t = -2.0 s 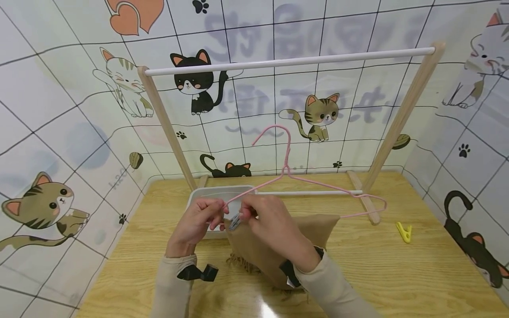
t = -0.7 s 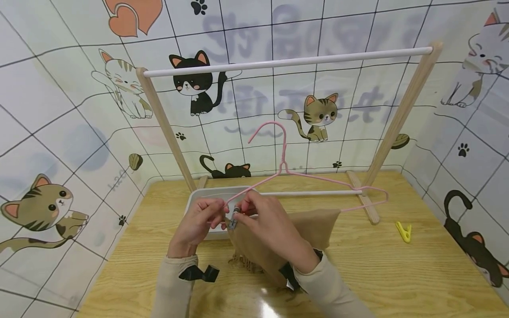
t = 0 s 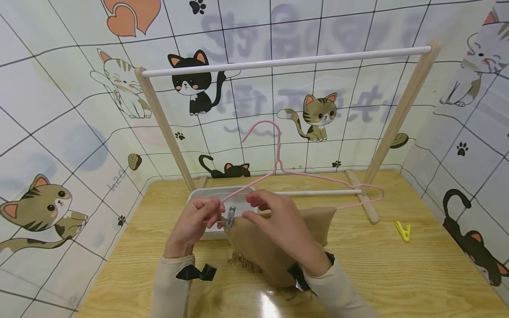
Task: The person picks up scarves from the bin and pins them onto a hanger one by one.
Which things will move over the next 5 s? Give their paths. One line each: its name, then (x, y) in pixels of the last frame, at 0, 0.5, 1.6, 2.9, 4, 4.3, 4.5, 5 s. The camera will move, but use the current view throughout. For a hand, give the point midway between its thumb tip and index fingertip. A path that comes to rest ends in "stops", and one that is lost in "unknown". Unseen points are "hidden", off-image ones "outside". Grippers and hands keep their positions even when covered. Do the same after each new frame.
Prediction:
right hand: (246, 207) (260, 206) (292, 205) (348, 192) (380, 184) (384, 184) (387, 185) (391, 184)

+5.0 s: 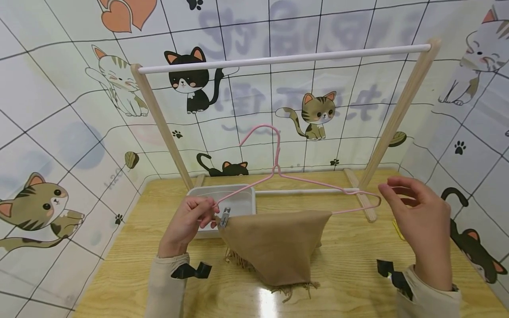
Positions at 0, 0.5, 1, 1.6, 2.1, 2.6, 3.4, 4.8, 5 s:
right hand: (388, 183) (395, 185) (403, 191) (408, 193) (410, 200) (411, 202) (410, 207) (405, 219) (405, 220)

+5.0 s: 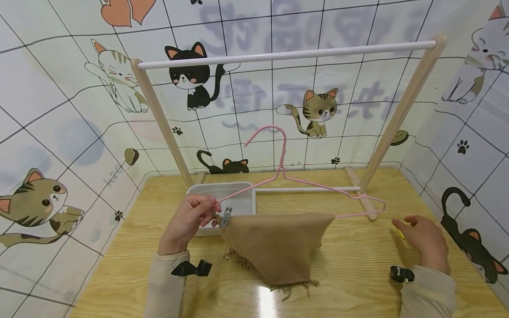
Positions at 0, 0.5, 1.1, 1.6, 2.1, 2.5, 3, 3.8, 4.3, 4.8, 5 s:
yellow clothespin: (399, 232) (399, 224) (400, 223) (411, 218) (412, 217) (413, 209) (416, 202) (421, 185) (417, 180) (422, 180) (422, 180)
right hand: (406, 220) (403, 223) (407, 228) (416, 218) (417, 216) (422, 206) (426, 198) (433, 182) (428, 178) (434, 179) (434, 179)

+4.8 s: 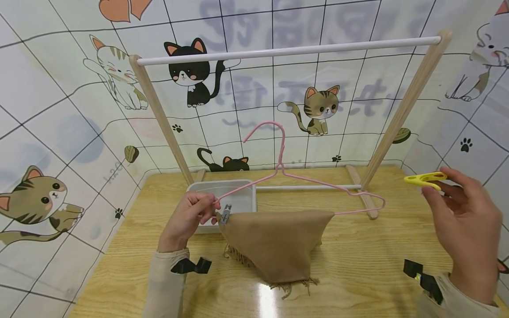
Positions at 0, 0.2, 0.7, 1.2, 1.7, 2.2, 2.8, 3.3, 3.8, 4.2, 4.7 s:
yellow clothespin: (425, 179) (425, 179) (416, 181) (403, 184) (384, 190) (375, 194) (361, 198) (350, 203) (342, 206) (339, 209) (333, 211)
right hand: (437, 177) (437, 178) (427, 180) (414, 184) (396, 193) (389, 198) (376, 204) (365, 206) (355, 207) (350, 210) (345, 213)

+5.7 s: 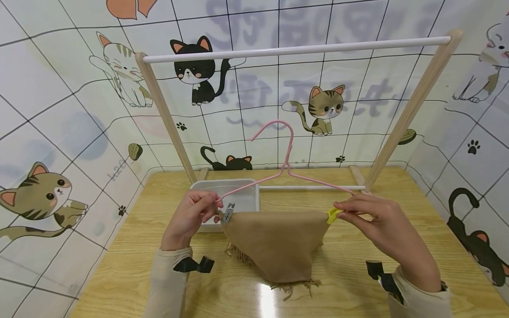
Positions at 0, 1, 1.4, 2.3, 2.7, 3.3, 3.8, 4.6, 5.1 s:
pink wire hanger: (285, 170) (284, 167) (284, 169) (287, 170) (288, 174) (292, 178) (293, 180) (293, 182) (294, 185)
yellow clothespin: (333, 215) (332, 208) (333, 210) (335, 212) (335, 214) (337, 220) (337, 224) (336, 228) (335, 231)
right hand: (342, 215) (340, 209) (360, 204) (379, 188) (372, 192) (357, 205) (356, 213) (357, 221) (353, 222)

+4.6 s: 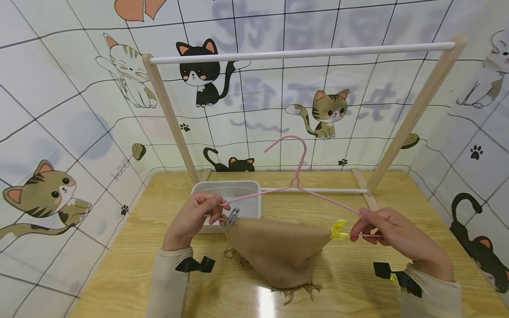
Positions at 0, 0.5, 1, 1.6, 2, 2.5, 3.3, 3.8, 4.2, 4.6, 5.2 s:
pink wire hanger: (296, 184) (297, 187) (297, 181) (298, 167) (304, 161) (311, 153) (325, 143) (332, 135) (333, 123) (325, 115) (319, 101)
tan fringed scarf: (279, 252) (279, 252) (280, 249) (282, 243) (290, 237) (298, 231) (305, 223) (312, 216) (312, 207) (308, 199) (302, 190)
gray clothespin: (232, 217) (233, 218) (232, 213) (236, 198) (242, 193) (251, 187) (260, 179) (267, 170) (266, 162) (262, 153) (258, 143)
yellow clothespin: (339, 231) (338, 234) (338, 227) (339, 217) (346, 211) (355, 205) (367, 198) (376, 190) (376, 180) (371, 168) (362, 157)
left hand: (227, 205) (228, 205) (225, 195) (201, 179) (178, 165) (169, 149) (183, 145) (188, 147) stops
right hand: (360, 224) (356, 225) (357, 220) (361, 213) (370, 206) (378, 197) (393, 192) (406, 183) (407, 173) (400, 160) (390, 146)

